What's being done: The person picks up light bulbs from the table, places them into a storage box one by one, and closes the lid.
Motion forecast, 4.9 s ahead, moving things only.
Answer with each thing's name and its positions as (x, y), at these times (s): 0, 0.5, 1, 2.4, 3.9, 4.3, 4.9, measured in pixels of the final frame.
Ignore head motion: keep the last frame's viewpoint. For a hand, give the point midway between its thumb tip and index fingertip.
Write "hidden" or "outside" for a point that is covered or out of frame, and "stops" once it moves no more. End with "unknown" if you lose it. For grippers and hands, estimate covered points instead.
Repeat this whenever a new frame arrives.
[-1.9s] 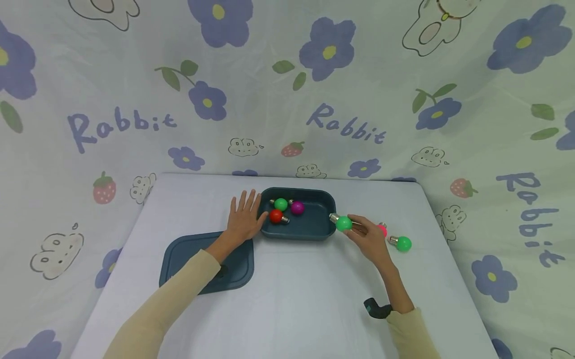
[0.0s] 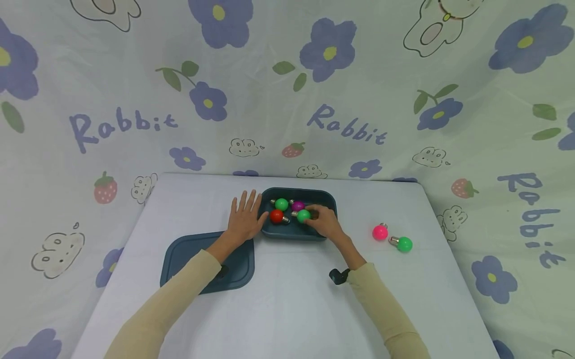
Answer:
right hand: (295, 216) (294, 217) (293, 217) (294, 218) (354, 217) (378, 228) (397, 239)

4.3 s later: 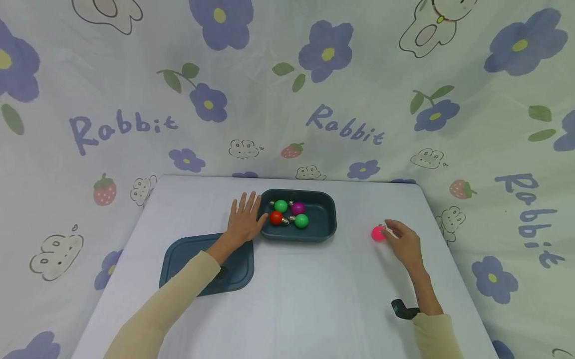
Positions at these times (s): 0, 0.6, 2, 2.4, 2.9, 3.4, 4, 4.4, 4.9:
green light bulb: (403, 244) (403, 244) (402, 247) (401, 243) (390, 229) (365, 219) (342, 209) (330, 207) (321, 207)
right hand: (377, 228) (395, 239) (396, 249) (396, 245) (384, 232) (360, 221) (335, 211) (322, 208) (313, 206)

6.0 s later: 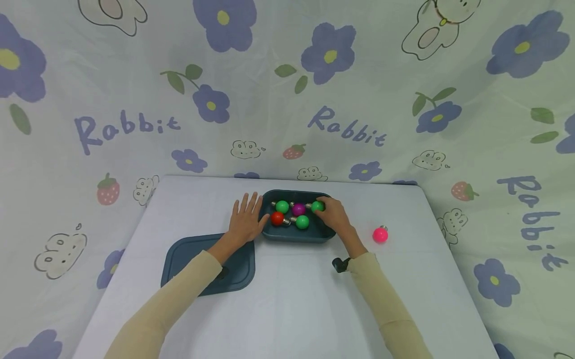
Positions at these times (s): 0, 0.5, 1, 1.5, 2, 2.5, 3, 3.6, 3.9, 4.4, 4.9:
right hand: (306, 205) (305, 206) (305, 207) (305, 207) (305, 206) (308, 203) (320, 206) (339, 211) (353, 213) (371, 220) (377, 227)

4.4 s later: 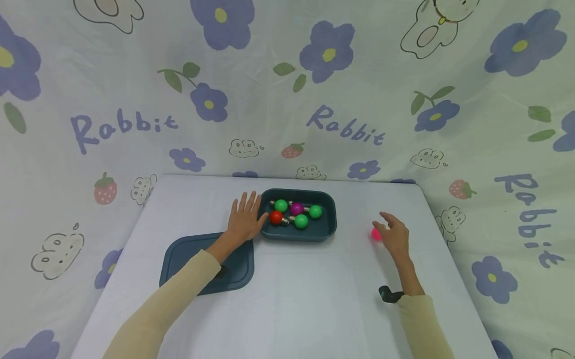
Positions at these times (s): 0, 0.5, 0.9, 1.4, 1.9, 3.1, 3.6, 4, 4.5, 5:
pink light bulb: (377, 234) (377, 234) (379, 234) (379, 232) (376, 227) (332, 225) (325, 225) (321, 225) (318, 225) (315, 226)
right hand: (370, 219) (375, 226) (376, 229) (373, 231) (368, 227) (321, 225) (313, 226) (310, 225) (306, 226) (304, 227)

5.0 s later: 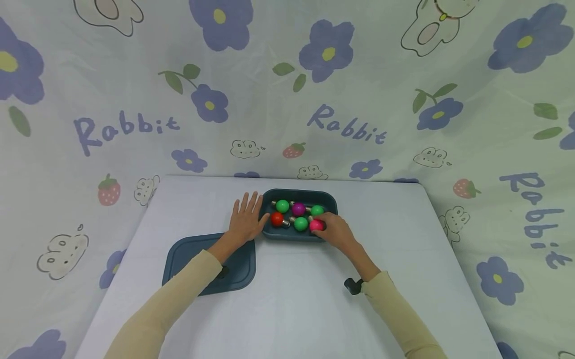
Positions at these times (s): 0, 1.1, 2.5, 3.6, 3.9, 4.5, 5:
left hand: (255, 206) (254, 205) (252, 206) (206, 235) (184, 245) (157, 262) (153, 267)
right hand: (306, 227) (304, 227) (316, 223) (280, 244) (268, 250) (249, 261) (245, 258)

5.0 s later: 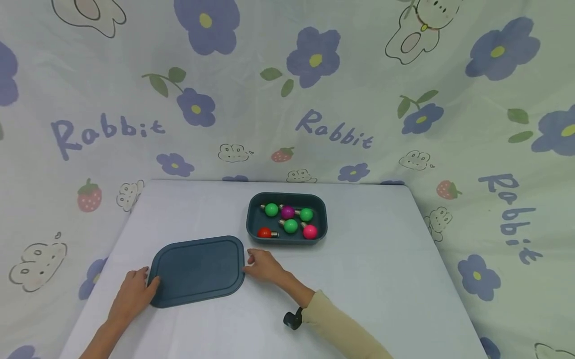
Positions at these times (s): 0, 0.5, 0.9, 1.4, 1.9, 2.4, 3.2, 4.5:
dark blue box lid: (197, 270) (197, 271) (197, 270) (197, 270) (196, 268) (200, 261) (226, 242) (273, 224)
left hand: (137, 275) (139, 276) (140, 277) (136, 281) (134, 281) (140, 272) (166, 253) (219, 226)
right hand: (234, 263) (230, 265) (229, 263) (231, 261) (233, 258) (237, 252) (264, 235) (308, 224)

